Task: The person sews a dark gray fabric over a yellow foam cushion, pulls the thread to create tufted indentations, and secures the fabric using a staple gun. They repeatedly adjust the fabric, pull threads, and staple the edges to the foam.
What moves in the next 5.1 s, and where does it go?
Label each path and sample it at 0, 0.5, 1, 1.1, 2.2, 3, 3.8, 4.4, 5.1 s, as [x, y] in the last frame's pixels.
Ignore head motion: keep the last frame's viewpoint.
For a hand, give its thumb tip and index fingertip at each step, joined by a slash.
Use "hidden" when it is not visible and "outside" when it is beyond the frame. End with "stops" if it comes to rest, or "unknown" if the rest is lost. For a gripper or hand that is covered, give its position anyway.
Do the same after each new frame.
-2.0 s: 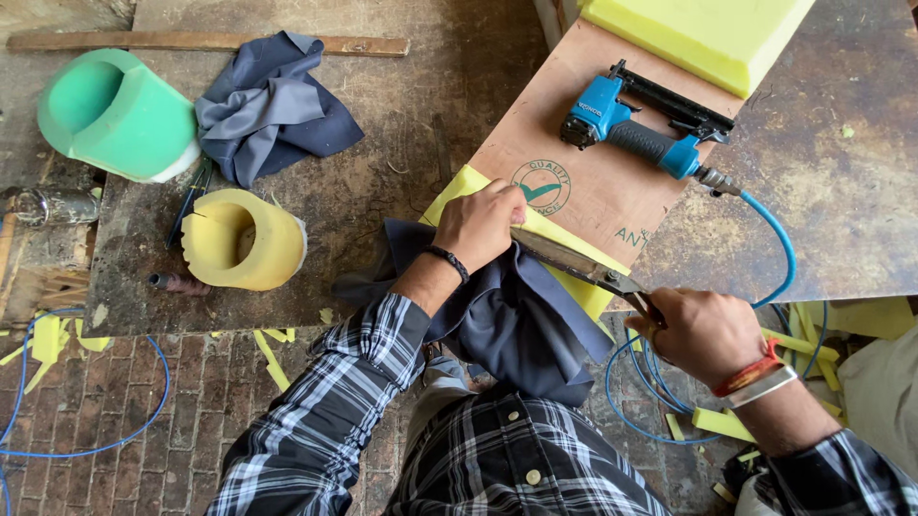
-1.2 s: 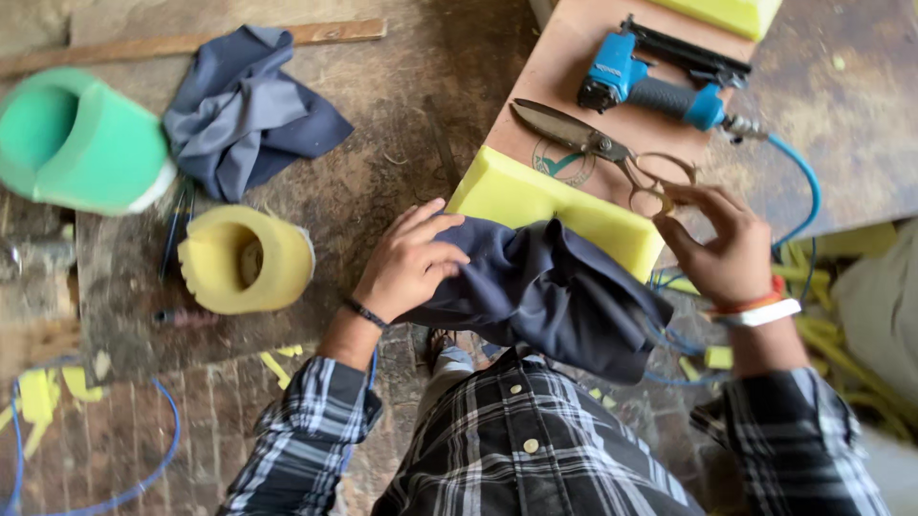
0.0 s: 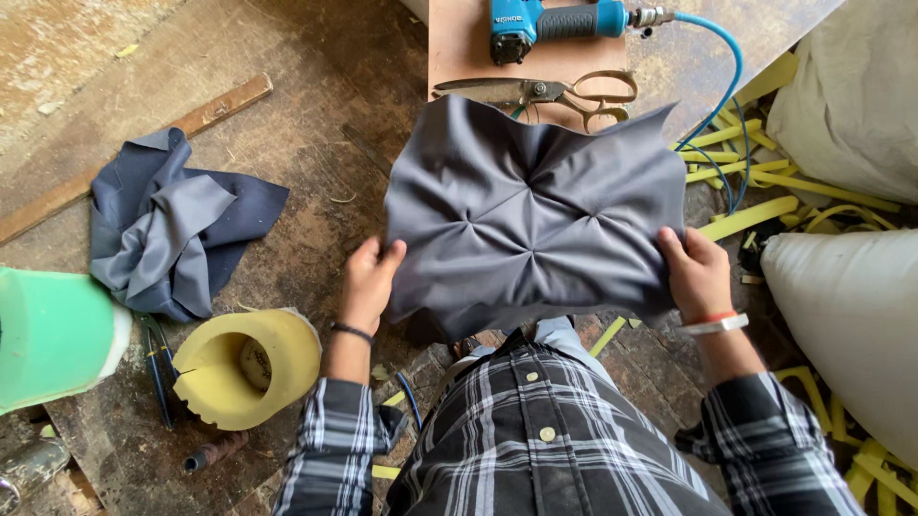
blue pneumatic staple gun: [556, 22] [556, 22] [556, 22] [556, 22] [556, 22] [556, 22] outside [610, 348] [595, 333]
dark gray tufted fabric cover: [531, 218] [546, 253] [539, 127] [546, 126] [546, 168] [553, 170] [523, 150] [542, 173] [547, 174]
black thread: hidden hidden [572, 254] [540, 231] [542, 296] [546, 276] [547, 253] stops
left hand: [401, 246]/[397, 261] [379, 248]/[421, 243] [528, 248]/[507, 225] [539, 236]/[527, 228] [531, 315]/[530, 315] [533, 264]/[534, 254] [524, 251]/[525, 239] [551, 274]/[546, 268] [552, 276]/[557, 277]
right hand: [666, 230]/[660, 240] [750, 225]/[708, 232] [631, 211]/[644, 191] [573, 231]/[569, 190] [533, 262]/[553, 264] [538, 289]/[557, 292] [568, 26]/outside [597, 365]/[603, 365] [589, 343]/[598, 350]

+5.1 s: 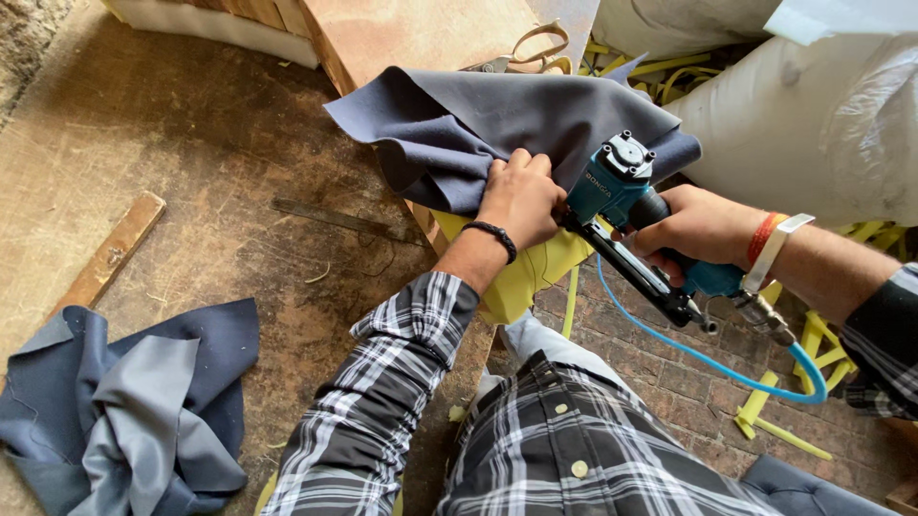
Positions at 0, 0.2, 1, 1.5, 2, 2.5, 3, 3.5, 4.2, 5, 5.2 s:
large brass-handled scissors: [519, 57] [519, 57] [519, 57] [519, 57] [519, 57] [468, 40] [641, 72] [626, 183] [628, 186] hidden hidden
blue pneumatic staple gun: [643, 229] [638, 225] [638, 228] [727, 11] outside outside stops
dark gray tufted fabric cover: [502, 132] [505, 132] [511, 130] [512, 122] [466, 129] stops
black thread: [592, 178] [592, 178] [592, 178] [592, 178] [592, 178] [540, 200] [540, 207] [544, 205] [547, 205] hidden hidden
left hand: [555, 215]/[560, 214] [558, 216]/[565, 207] [546, 205]/[558, 200] [529, 179]/[543, 170] [513, 197]/[488, 203] [501, 229]/[492, 240] [495, 239]/[502, 237] [498, 246]/[498, 243] [502, 247]/[504, 247] [501, 357]/[497, 362] [510, 405]/[500, 413]
right hand: [629, 246]/[638, 248] [625, 248]/[627, 248] [620, 247]/[632, 253] [690, 52]/[654, 15] outside [446, 64]/[444, 39] [665, 109]/[652, 125] [626, 181]/[651, 196] [629, 176]/[651, 193] [397, 56]/[397, 50] [352, 93]/[349, 86]

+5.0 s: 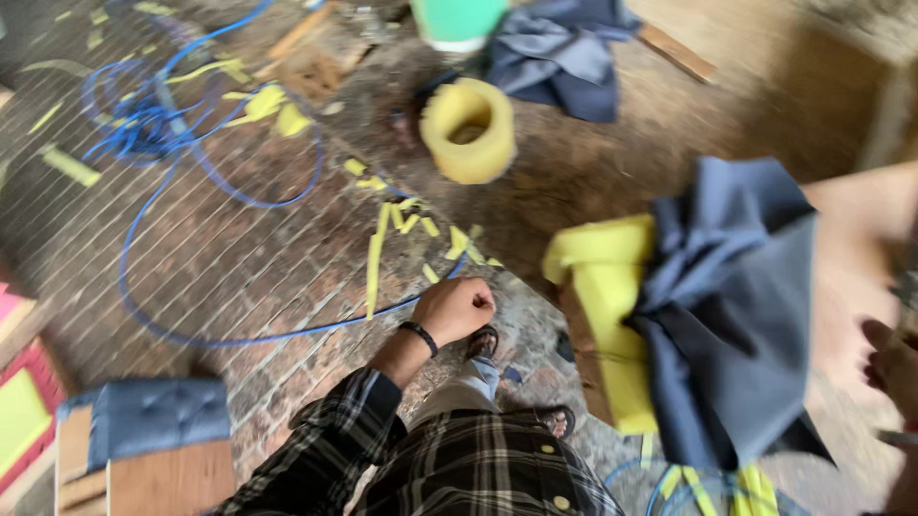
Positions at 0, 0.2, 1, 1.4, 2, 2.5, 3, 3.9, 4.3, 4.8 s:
dark gray tufted fabric cover: [732, 315] [732, 315] [716, 299] [592, 300] [684, 322] [690, 322] [675, 319] [691, 303] [705, 311] [697, 308]
left hand: [492, 308]/[488, 306] [451, 300]/[448, 292] [497, 339]/[502, 315] [446, 280]/[417, 266] [632, 430]/[650, 381] [608, 396]/[639, 378] [617, 426]/[638, 420] [663, 358]/[672, 359] [684, 238]/[651, 211] [638, 191]/[619, 192]
right hand: [841, 320]/[850, 327] [797, 277]/[806, 279] [760, 305]/[756, 293] [668, 374]/[672, 321] [804, 327]/[804, 307] [697, 377]/[667, 329] [725, 376]/[682, 357] [721, 403]/[705, 379] [729, 413]/[697, 387] [729, 423]/[694, 391]

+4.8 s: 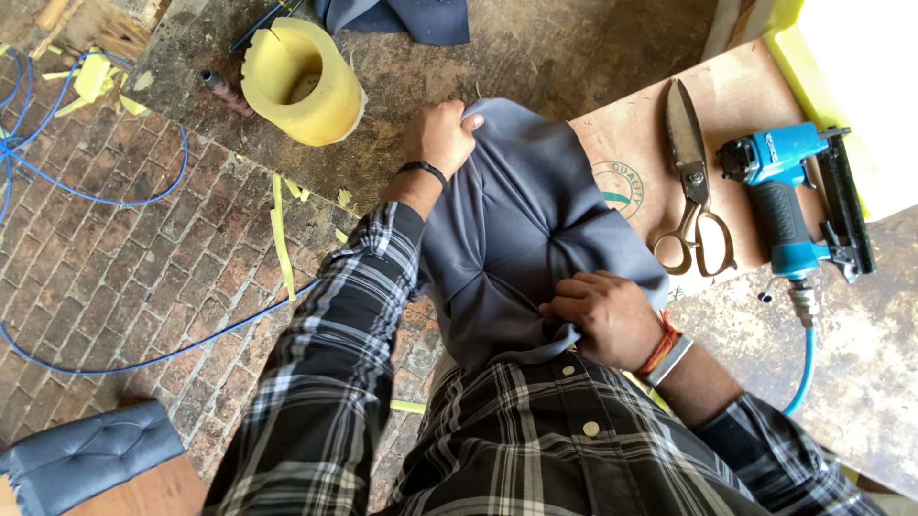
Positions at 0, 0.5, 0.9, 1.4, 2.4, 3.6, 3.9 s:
dark gray tufted fabric cover: [531, 232] [497, 227] [480, 208] [480, 204] [496, 223] [495, 241] [494, 241]
black thread: hidden hidden hidden hidden hidden [552, 327] [595, 337]
left hand: [478, 115]/[461, 118] [509, 339]/[509, 337] [517, 315]/[488, 284] [532, 316]/[526, 313] [575, 403]/[573, 403] [534, 320]/[546, 301] [535, 313]/[544, 302]
right hand: [578, 330]/[544, 310] [551, 277]/[533, 276] [523, 268]/[523, 259] [521, 259]/[522, 250] [535, 285]/[538, 284] [559, 347]/[558, 341] [660, 326]/[659, 318]

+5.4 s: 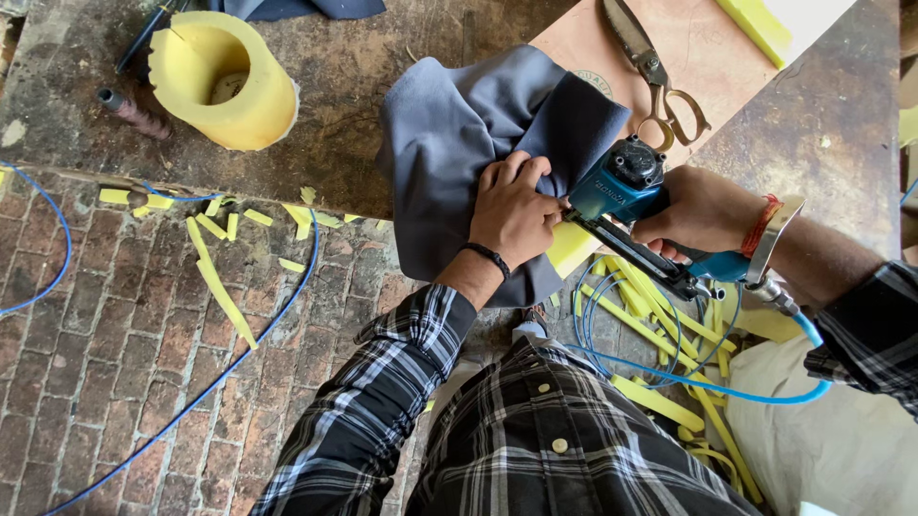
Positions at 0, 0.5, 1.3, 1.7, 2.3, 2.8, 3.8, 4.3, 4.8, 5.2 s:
large brass-handled scissors: [651, 69] [651, 69] [651, 69] [651, 69] [651, 69] [659, 40] [650, 271] [648, 263] [661, 254] [613, 74]
blue pneumatic staple gun: [648, 218] [627, 213] [630, 205] [635, 215] [731, 14] [742, 25] stops
dark gray tufted fabric cover: [488, 165] [489, 161] [491, 161] [490, 167] [490, 146] [492, 134] stops
left hand: [557, 213]/[559, 214] [556, 216]/[555, 211] [553, 213]/[552, 198] [550, 213]/[551, 197] [536, 192]/[537, 173] [559, 219]/[563, 205] [532, 235]/[535, 231] [548, 248]/[553, 250] [554, 285]/[558, 291] [505, 215]/[470, 210]
right hand: [632, 236]/[654, 246] [628, 232]/[650, 242] [628, 226]/[648, 235] [627, 231]/[648, 243] [695, 66]/outside [627, 118]/[637, 79] [677, 280]/[680, 316] [649, 279]/[666, 301] [664, 285]/[667, 293] [600, 122]/[617, 123]

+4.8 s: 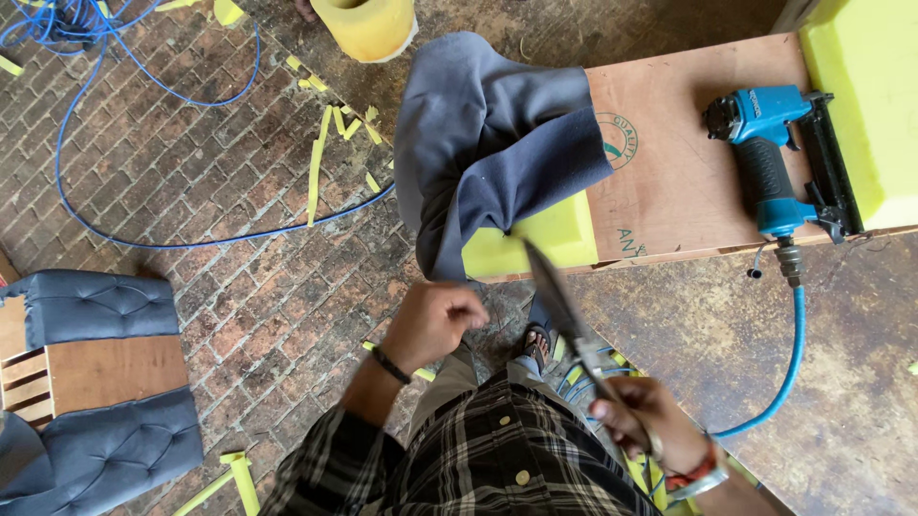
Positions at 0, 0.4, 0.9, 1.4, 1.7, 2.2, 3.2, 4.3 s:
large brass-handled scissors: [585, 351] [659, 157] [649, 152] stops
dark gray tufted fabric cover: [491, 143] [485, 140] [478, 156] [499, 166] [504, 178] [516, 228] [471, 235] [494, 265]
left hand: [481, 314]/[480, 321] [476, 226]/[450, 203] [483, 300]/[503, 293] [485, 306]/[497, 294] [496, 168]/[495, 148] [518, 195]/[509, 182] [440, 216]/[448, 209] [477, 143]/[473, 159]
right hand: [593, 392]/[599, 405] [642, 203]/[665, 217] [538, 254]/[502, 218] [578, 294]/[565, 277] [574, 271]/[570, 257] [507, 250]/[517, 253] [425, 225]/[442, 225] [526, 222]/[579, 217]

